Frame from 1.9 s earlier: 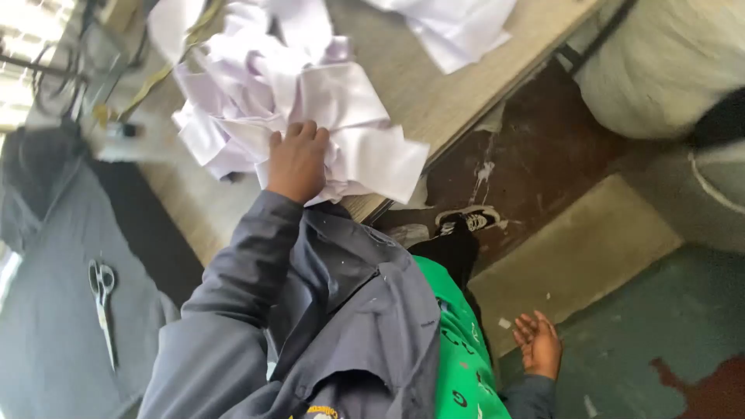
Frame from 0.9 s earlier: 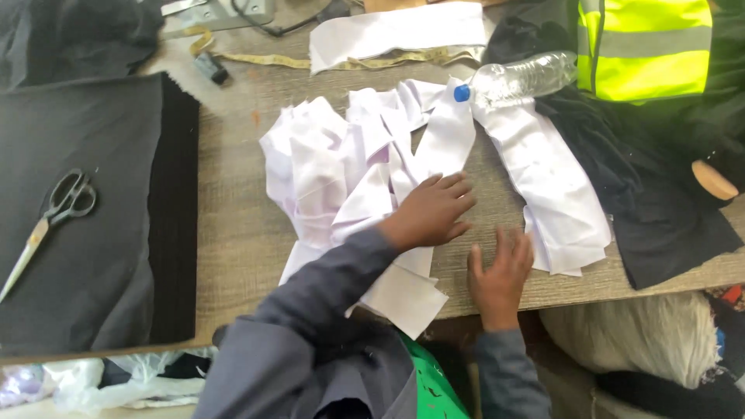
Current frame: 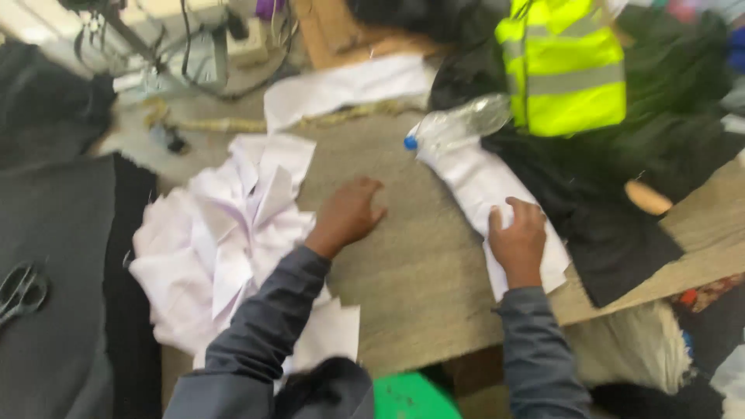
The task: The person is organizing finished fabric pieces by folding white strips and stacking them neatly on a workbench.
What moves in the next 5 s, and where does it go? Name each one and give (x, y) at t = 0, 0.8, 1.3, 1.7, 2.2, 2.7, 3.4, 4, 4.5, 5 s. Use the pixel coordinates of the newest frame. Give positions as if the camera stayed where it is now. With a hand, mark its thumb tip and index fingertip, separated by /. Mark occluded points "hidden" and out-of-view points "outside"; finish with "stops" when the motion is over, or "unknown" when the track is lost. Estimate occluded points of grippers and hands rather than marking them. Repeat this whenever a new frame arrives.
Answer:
stack of white fabric strips: (495, 209) (420, 276) (423, 273) (431, 268) (442, 269) stops
left hand: (386, 207)/(381, 186) (398, 252)/(395, 227) (359, 267)/(341, 255) (337, 256)/(325, 255) (361, 261)/(359, 233) (381, 263)/(372, 232) (414, 277)/(410, 243) unknown
right hand: (494, 209)/(507, 200) (411, 276)/(415, 244) (514, 277)/(534, 269) (530, 278)/(531, 274) (482, 257)/(502, 244) (533, 285)/(547, 281) (526, 296)/(551, 282) (509, 328)/(543, 304) (516, 308)/(533, 291) (476, 299)/(494, 280)

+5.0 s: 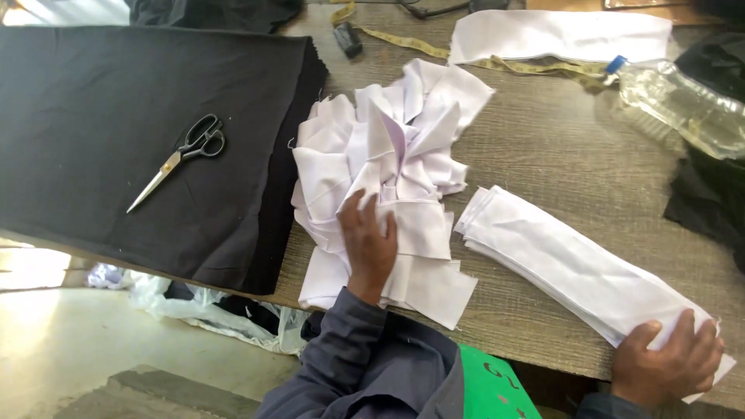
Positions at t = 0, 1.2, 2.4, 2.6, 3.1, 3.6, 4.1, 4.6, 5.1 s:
white fabric strip: hidden (539, 301) (521, 260) (531, 252) (608, 266) stops
white fabric strip: hidden hidden hidden hidden hidden hidden (536, 244) (529, 276) (503, 273)
left hand: (395, 212)/(382, 194) (468, 255)/(459, 254) (544, 206)/(537, 202) (491, 175)/(479, 160) (524, 198)/(519, 190) (440, 206)/(439, 202) (505, 215)/(505, 194) (481, 189)/(478, 181) (484, 209)/(473, 189)
right hand: (659, 323)/(692, 313) (623, 342)/(631, 312) (533, 331)/(533, 325) (613, 347)/(617, 342) (737, 329)/(733, 342) (712, 336)/(717, 323) (507, 318)/(510, 293) (610, 380)/(609, 363) (540, 370)/(549, 345)

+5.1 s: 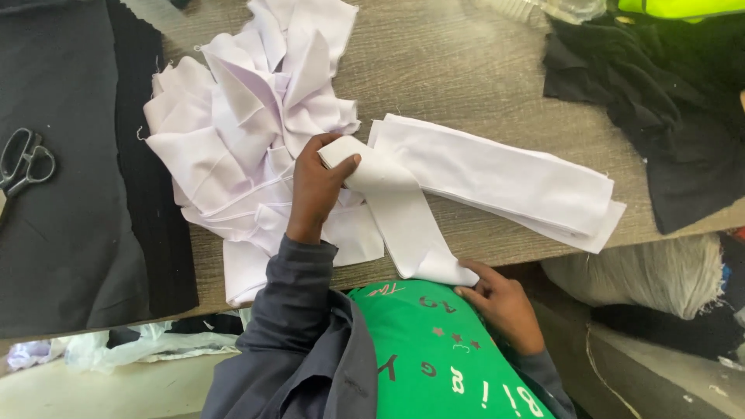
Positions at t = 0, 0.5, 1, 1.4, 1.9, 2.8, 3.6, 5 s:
white fabric strip: (402, 215) (403, 212) (518, 183) (497, 181) (487, 170) (487, 170) hidden hidden
white fabric strip: hidden hidden hidden hidden hidden (467, 153) (475, 139) (498, 176)
left hand: (356, 160)/(342, 143) (354, 154)/(355, 136) (389, 129)/(391, 120) (397, 143)/(384, 149) (369, 212)/(358, 194) (414, 152)/(402, 141) (439, 60)/(412, 28) (36, 192)/outside
right hand: (459, 292)/(462, 266) (456, 286)/(458, 280) (655, 243)/(651, 231) (606, 206)/(607, 204) (594, 234)/(589, 221) (403, 268)/(415, 262) (605, 215)/(602, 207) unknown

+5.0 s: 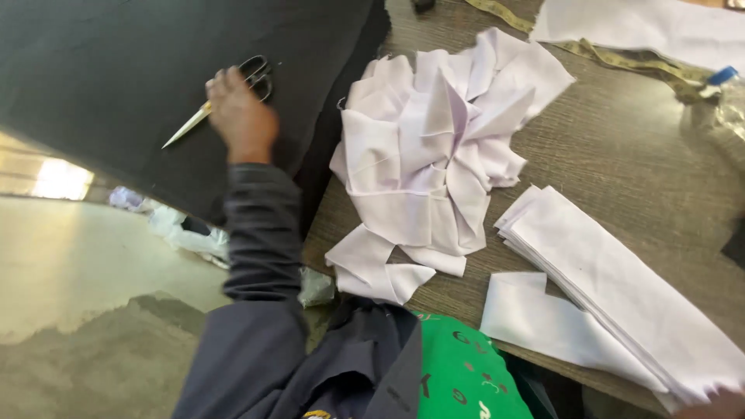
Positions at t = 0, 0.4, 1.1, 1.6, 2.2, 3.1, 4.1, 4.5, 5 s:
black-handled tailor scissors: (215, 102) (227, 107) (516, 334) outside outside outside outside stops
white fabric strip: (559, 326) (559, 326) (559, 326) (559, 326) (588, 351) (720, 371) outside outside outside
left hand: (254, 108)/(239, 76) (231, 107)/(230, 86) (551, 368)/(580, 345) outside (624, 392)/(624, 390) (660, 309)/(659, 278) (571, 259)/(568, 263) (556, 211)/(550, 204) (433, 223)/(434, 191)

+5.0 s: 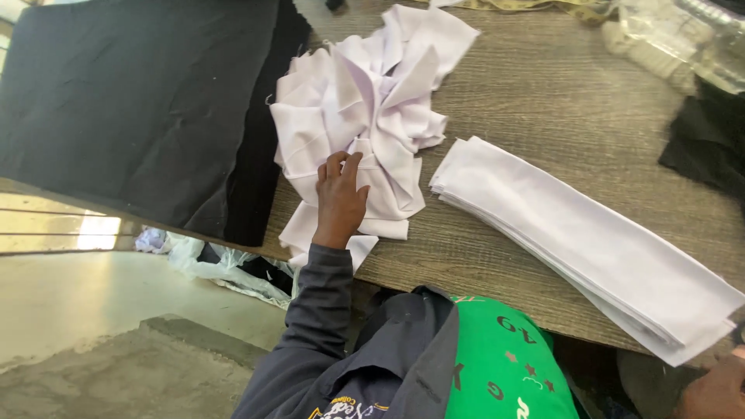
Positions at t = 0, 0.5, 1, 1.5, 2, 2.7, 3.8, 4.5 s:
black-handled tailor scissors: outside outside outside outside outside outside (466, 220) outside
white fabric strip: hidden (413, 184) (577, 308) (649, 315) (582, 267) (585, 236) stops
left hand: (365, 190)/(357, 158) (411, 194)/(406, 186) (585, 268)/(591, 253) (548, 278)/(582, 265) (475, 175)/(476, 168) (428, 159)/(428, 152) (403, 134)/(406, 131) (311, 121)/(310, 120)
right hand: (736, 355)/(726, 365) (580, 299)/(586, 279) (676, 303)/(660, 300) (743, 348)/outside outside outside (466, 249)/(475, 266) outside

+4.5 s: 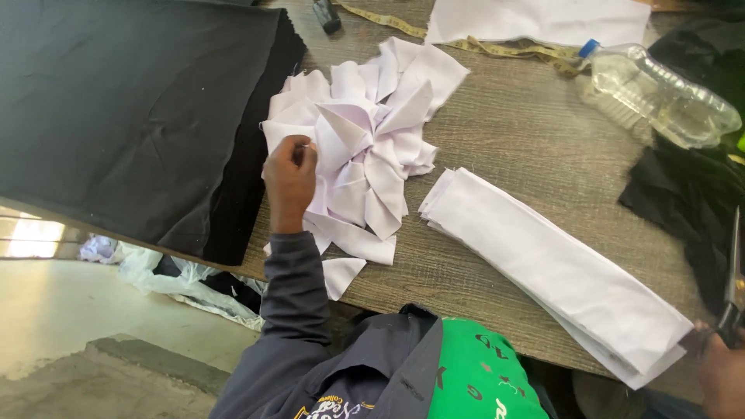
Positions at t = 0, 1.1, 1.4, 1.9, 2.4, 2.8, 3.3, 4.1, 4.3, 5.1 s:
white fabric strip: hidden (611, 271) (565, 294) (579, 276) (581, 273) (581, 273) (581, 273) (581, 273) hidden hidden
white fabric strip: hidden hidden hidden hidden hidden hidden (475, 204) (657, 361) (605, 294) (571, 268)
left hand: (313, 146)/(311, 144) (598, 137)/(592, 103) (474, 186)/(470, 161) (481, 181)/(475, 179) (423, 167)/(422, 163) (383, 167)/(367, 158) (462, 205)/(468, 192) (494, 293)/(497, 275) (484, 224)/(483, 207) (487, 188)/(476, 184)
right hand: (699, 324)/(723, 328) (541, 296)/(535, 289) (617, 369)/(613, 360) (688, 331)/(684, 332) (719, 383)/(726, 376) (700, 379)/(698, 372) (603, 332)/(599, 317) outside (741, 405)/outside (670, 343)/(682, 347)

